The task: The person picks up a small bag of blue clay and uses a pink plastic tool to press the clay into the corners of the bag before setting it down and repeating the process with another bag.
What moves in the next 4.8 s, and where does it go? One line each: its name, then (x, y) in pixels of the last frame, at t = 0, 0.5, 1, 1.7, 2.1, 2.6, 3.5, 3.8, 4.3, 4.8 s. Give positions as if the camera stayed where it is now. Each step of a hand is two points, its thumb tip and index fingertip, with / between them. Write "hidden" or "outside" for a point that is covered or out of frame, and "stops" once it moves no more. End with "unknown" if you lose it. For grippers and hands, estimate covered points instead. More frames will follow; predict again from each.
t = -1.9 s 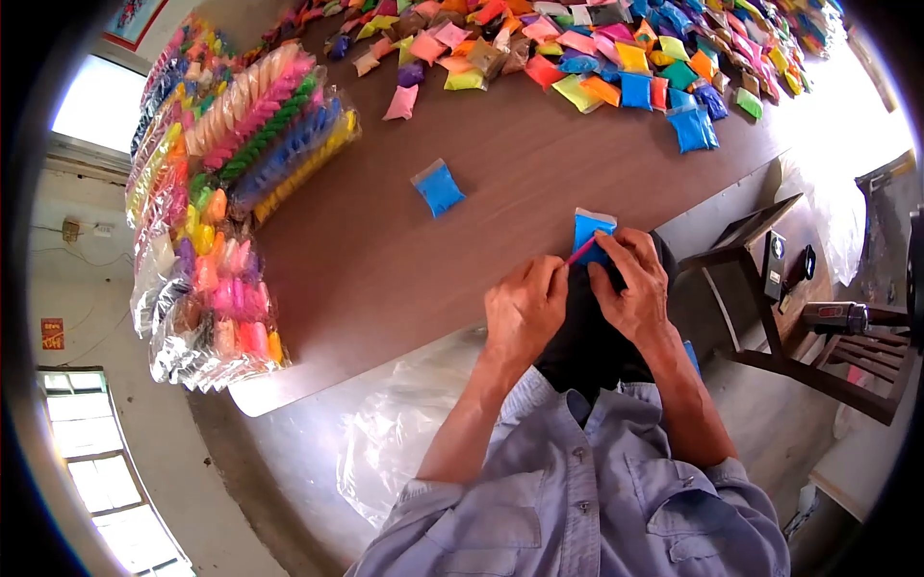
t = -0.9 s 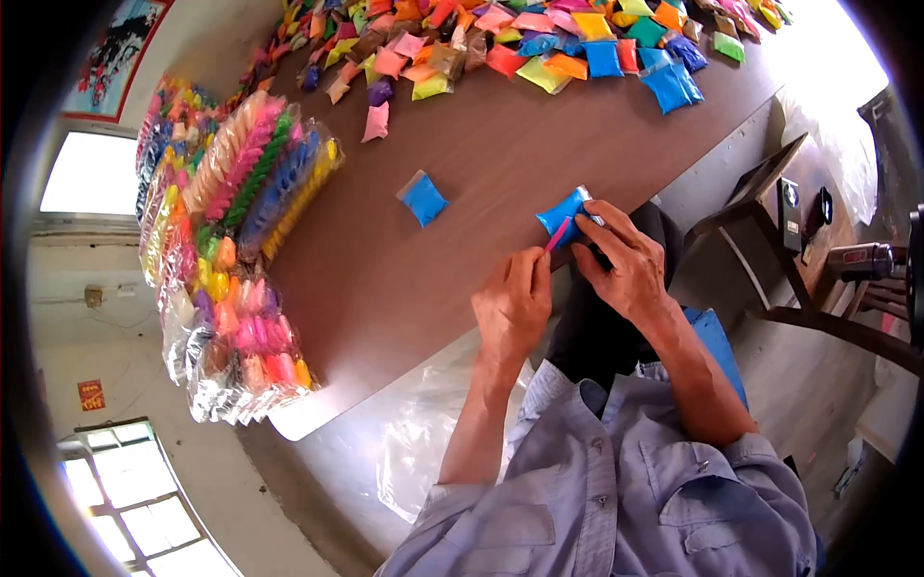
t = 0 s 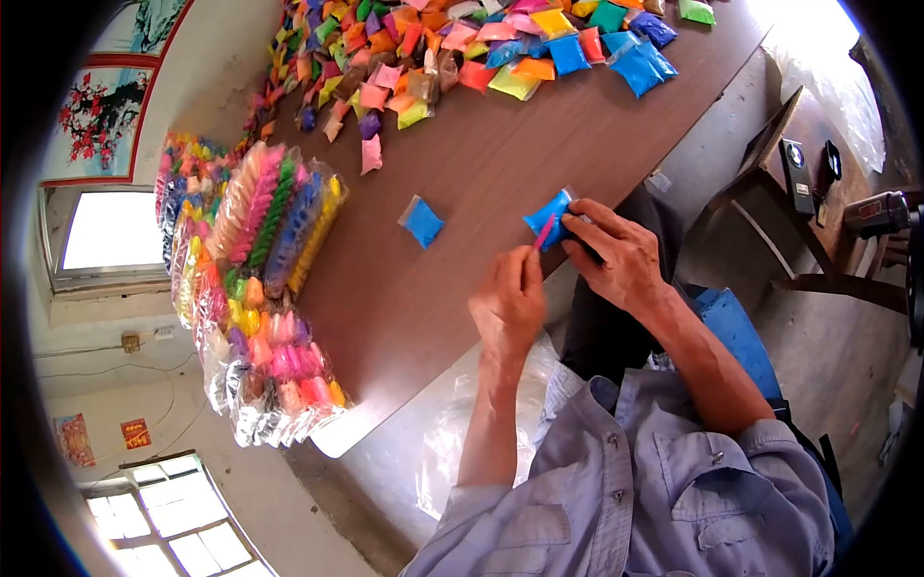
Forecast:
pink plastic tool: (544, 234) (524, 230) (515, 220) (550, 228) (549, 228) (527, 208) (532, 203) (557, 203) (549, 191) (527, 210)
left hand: (529, 253)/(525, 251) (516, 249)/(512, 247) (509, 243)/(507, 244) (539, 248)/(536, 247) (533, 251)/(530, 250) (524, 233)/(517, 231) (525, 226)/(522, 223) (541, 221)/(540, 218) (536, 207)/(533, 213) (520, 232)/(517, 233)

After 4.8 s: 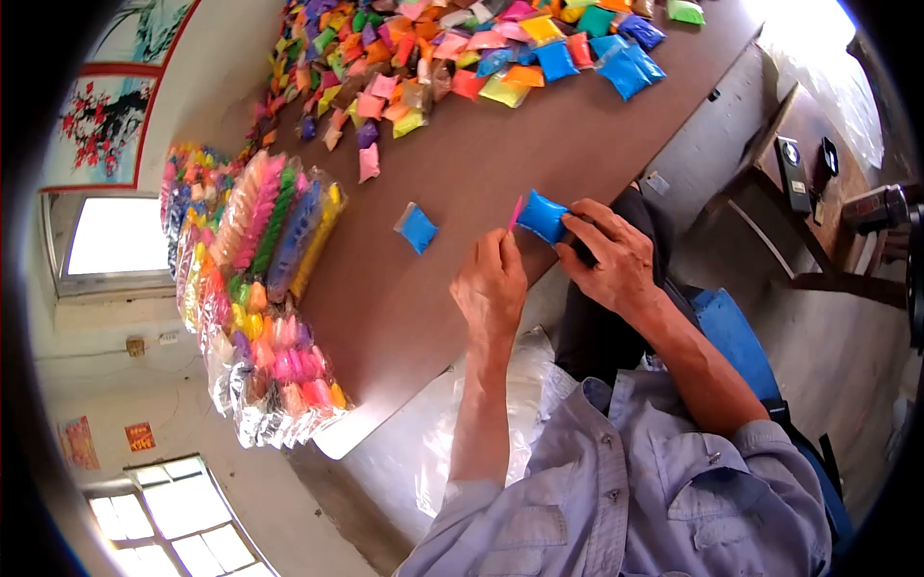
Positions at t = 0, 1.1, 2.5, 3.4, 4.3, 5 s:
pink plastic tool: (515, 215) (384, 251) (364, 231) (362, 235) (596, 179) (605, 151)
small bag of blue clay: (543, 216) (536, 214) (436, 201) stops
small bag of blue clay: (628, 72) (628, 72) (628, 72) (627, 73) (638, 186) (635, 194)
left hand: (510, 237)/(507, 238) (388, 270)/(389, 272) (365, 249)/(371, 249) (363, 250)/(369, 249) (580, 194)/(580, 184) (596, 169)/(593, 165)
right hand: (568, 247)/(571, 219) (560, 222)/(540, 208) (440, 211)/(435, 197) (626, 85)/(642, 66) (635, 194)/(644, 178) (634, 187)/(637, 184)

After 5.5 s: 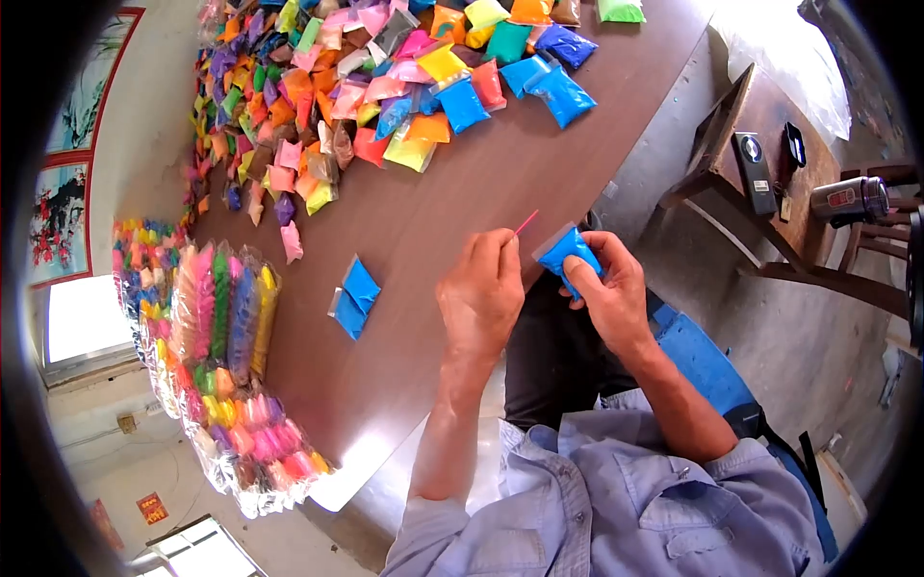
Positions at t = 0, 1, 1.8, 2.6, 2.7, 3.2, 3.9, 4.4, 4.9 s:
pink plastic tool: (525, 224) (575, 373) (530, 268) (539, 259) (540, 253) (532, 250) (535, 238) (529, 251) (527, 255)
small bag of blue clay: (569, 257) (610, 371) (537, 274) (540, 274) (541, 272) stops
left hand: (513, 245)/(509, 240) (558, 389)/(551, 382) (517, 284)/(512, 280) (525, 269)/(522, 266) (527, 264)/(523, 261) (523, 264)/(519, 261) (521, 255)/(520, 244) (516, 278)/(521, 260) (507, 284)/(515, 264)
right hand: (567, 260)/(571, 244) (597, 350)/(609, 335) (543, 292)/(547, 273) (543, 288)/(549, 263) (543, 289)/(550, 262) (546, 268)/(565, 255) (554, 260)/(565, 260) (548, 254)/(564, 258) (548, 254)/(565, 260)

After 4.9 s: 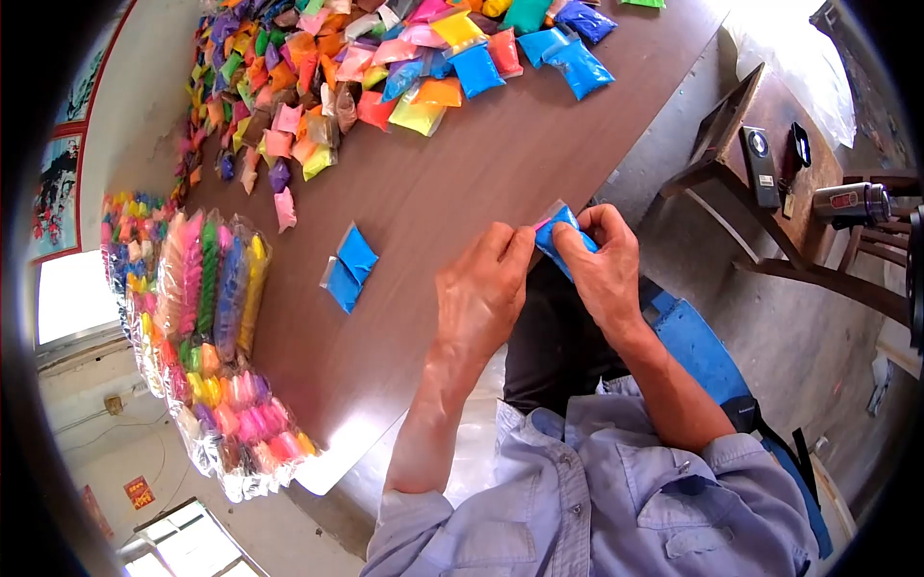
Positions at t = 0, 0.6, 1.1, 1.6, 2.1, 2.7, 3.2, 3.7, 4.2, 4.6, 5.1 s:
pink plastic tool: (539, 225) (541, 226) (543, 226) (545, 219) (531, 205) (537, 218) (578, 231) (491, 207) (481, 181) (564, 167) (571, 157)
small bag of blue clay: (563, 237) (563, 236) (565, 236) (565, 237) (560, 237) (568, 236) (577, 236) (623, 233) (655, 243) stops
left hand: (516, 255)/(526, 233) (517, 254)/(529, 231) (520, 253)/(533, 233) (522, 247)/(536, 227) (514, 229)/(522, 211) (521, 233)/(521, 222) (563, 240)/(564, 232) (483, 213)/(479, 210) (481, 182)/(476, 182) (557, 175)/(549, 170) (575, 164)/(568, 157)
right hand: (560, 226)/(576, 234) (560, 225)/(578, 234) (560, 225)/(578, 234) (559, 225)/(576, 232) (562, 224)/(577, 232) (575, 232)/(579, 226) (575, 235)/(574, 225) (630, 233)/(627, 225) (668, 240)/(660, 237) stops

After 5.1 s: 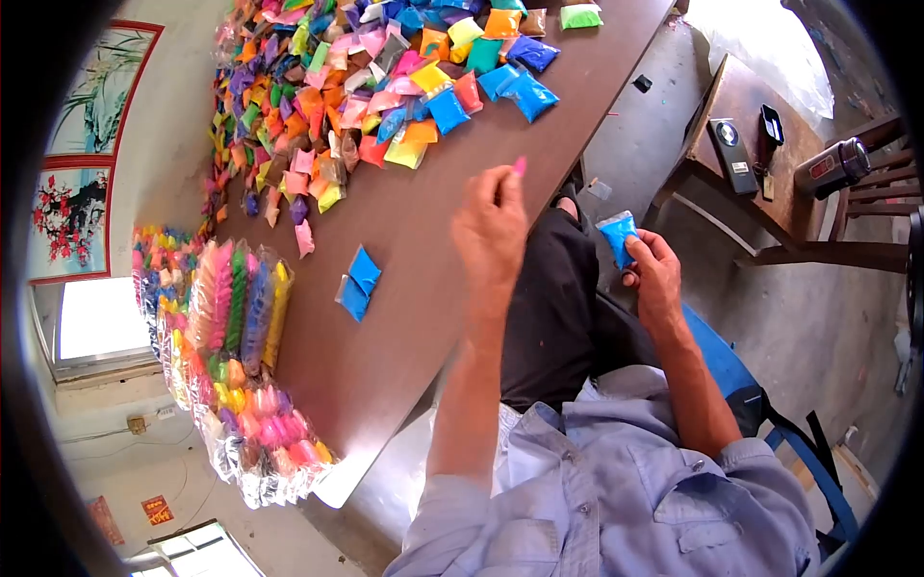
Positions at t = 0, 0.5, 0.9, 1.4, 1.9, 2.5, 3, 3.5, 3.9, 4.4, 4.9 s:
pink plastic tool: (518, 169) (561, 223) (421, 291) (501, 273) (377, 355) (575, 288) (642, 271) (658, 273) (644, 252) (632, 244) (620, 249)
small bag of blue clay: (619, 238) (611, 237) (590, 248) (617, 246) (537, 279) (576, 284) (643, 268) (650, 268) (652, 276) (661, 273) (655, 268)
left hand: (521, 174)/(517, 169) (551, 231)/(549, 222) (418, 296)/(415, 296) (496, 283)/(493, 277) (377, 364)/(372, 360) (563, 307)/(563, 298) (627, 285)/(629, 278) (642, 289)/(646, 277) (636, 263)/(638, 254) (623, 260)/(628, 249) (612, 262)/(608, 255)
right hand: (629, 236)/(625, 234) (618, 238)/(616, 230) (597, 247)/(588, 236) (629, 239)/(621, 235) (546, 276)/(536, 262) (581, 289)/(576, 273) (647, 277)/(640, 259) (653, 283)/(645, 254) (656, 288)/(647, 261) (661, 285)/(664, 264) (666, 279)/(656, 262)

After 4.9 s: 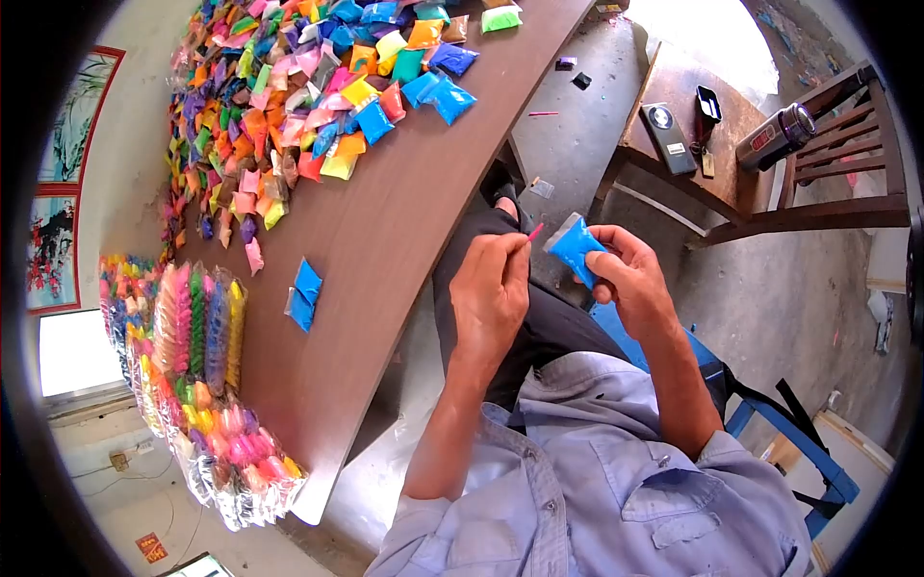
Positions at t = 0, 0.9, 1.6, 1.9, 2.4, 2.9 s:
pink plastic tool: (534, 232) (549, 251) (354, 297) (313, 366) (305, 368) (304, 369)
small bag of blue clay: (577, 250) (568, 254) (553, 259) (510, 262) (393, 258) (366, 248)
left hand: (527, 246)/(522, 239) (541, 266)/(539, 261) (356, 308)/(354, 305) (316, 374)/(311, 372) (305, 378)/(302, 378) (302, 378)/(300, 379)
right hand: (589, 258)/(579, 243) (573, 263)/(565, 243) (559, 247)/(549, 245) (516, 247)/(506, 234) (383, 253)/(388, 241) (380, 263)/(368, 230)

